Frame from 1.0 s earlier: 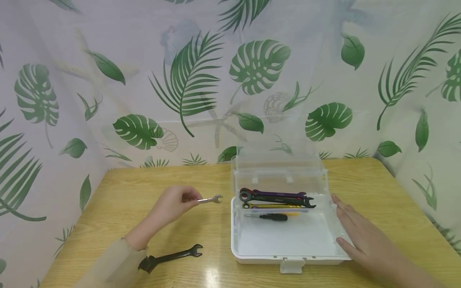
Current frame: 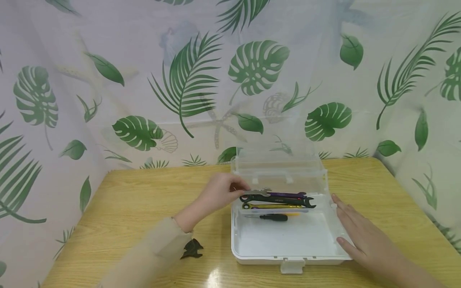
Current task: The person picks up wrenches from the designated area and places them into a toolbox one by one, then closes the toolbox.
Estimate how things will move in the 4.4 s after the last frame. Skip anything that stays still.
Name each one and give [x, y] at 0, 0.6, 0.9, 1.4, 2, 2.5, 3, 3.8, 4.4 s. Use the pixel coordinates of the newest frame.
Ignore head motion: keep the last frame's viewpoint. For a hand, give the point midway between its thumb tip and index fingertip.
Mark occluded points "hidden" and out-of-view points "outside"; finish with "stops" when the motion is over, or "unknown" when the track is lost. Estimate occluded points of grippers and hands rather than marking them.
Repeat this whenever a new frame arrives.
silver wrench: [251, 191] [269, 199] [273, 199] [278, 200] [274, 204] stops
left hand: [253, 188] [271, 191] [275, 192] [280, 193] [278, 192] [274, 191] [266, 190] [240, 196] [220, 205]

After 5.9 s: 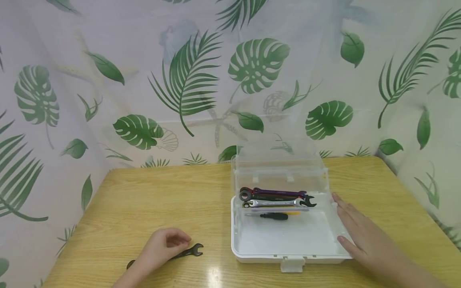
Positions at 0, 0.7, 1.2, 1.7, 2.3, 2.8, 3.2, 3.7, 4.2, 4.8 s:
black combination wrench: [174, 256] [173, 254] [172, 255] [172, 254] [171, 252] [175, 251] [178, 244] [185, 227] [208, 206] [239, 193]
left hand: [201, 235] [199, 244] [198, 246] [197, 246] [197, 245] [198, 245] [198, 237] [207, 218] [226, 198] [253, 187]

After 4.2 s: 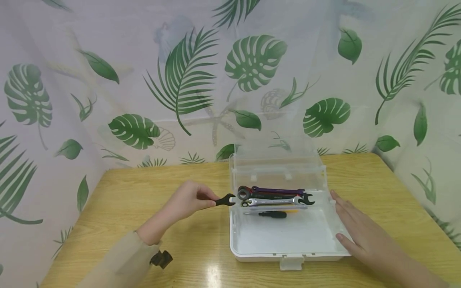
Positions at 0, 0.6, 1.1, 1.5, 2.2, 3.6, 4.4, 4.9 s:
black combination wrench: [206, 206] [237, 192] [258, 190] [272, 188] [282, 185] [279, 195] stops
left hand: [225, 198] [251, 185] [271, 182] [285, 181] [296, 179] [287, 188] [283, 183] [268, 172]
right hand: [330, 211] [330, 211] [330, 211] [330, 211] [330, 211] [330, 211] [331, 211] [331, 199]

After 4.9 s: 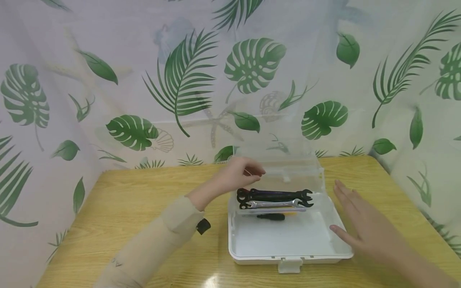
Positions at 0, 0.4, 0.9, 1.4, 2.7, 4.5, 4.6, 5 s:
left hand: [266, 174] [253, 165] [237, 159] [229, 162] [240, 164] [242, 160] stops
right hand: [329, 201] [324, 184] [319, 168] [320, 163] [316, 155] [319, 156] unknown

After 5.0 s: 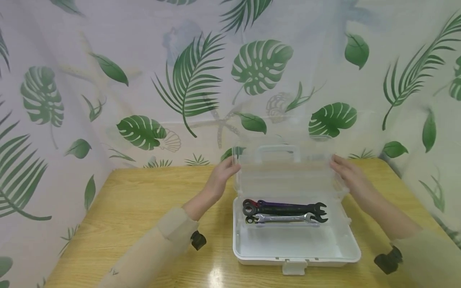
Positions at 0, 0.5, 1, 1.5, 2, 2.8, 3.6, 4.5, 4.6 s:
white toolbox with clear hinged lid: [290, 203] [291, 204] [291, 206] [293, 212] [294, 219] [295, 223] [296, 225] stops
left hand: [245, 158] [244, 160] [242, 166] [243, 174] [244, 186] [246, 209] [246, 226] stops
right hand: [331, 157] [335, 159] [340, 166] [343, 176] [350, 188] [351, 211] [349, 226] [345, 226] [345, 225]

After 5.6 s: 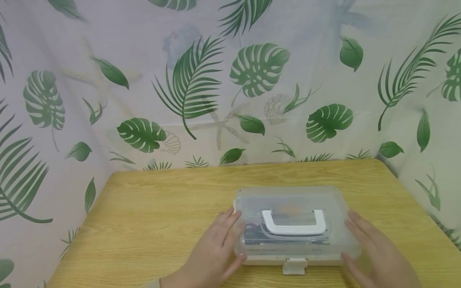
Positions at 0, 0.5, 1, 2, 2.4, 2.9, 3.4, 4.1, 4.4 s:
left hand: [252, 230] [275, 239] [287, 238] [295, 238] stops
right hand: [338, 228] [325, 238] [312, 242] [310, 244] [311, 247] [312, 245] [313, 240] stops

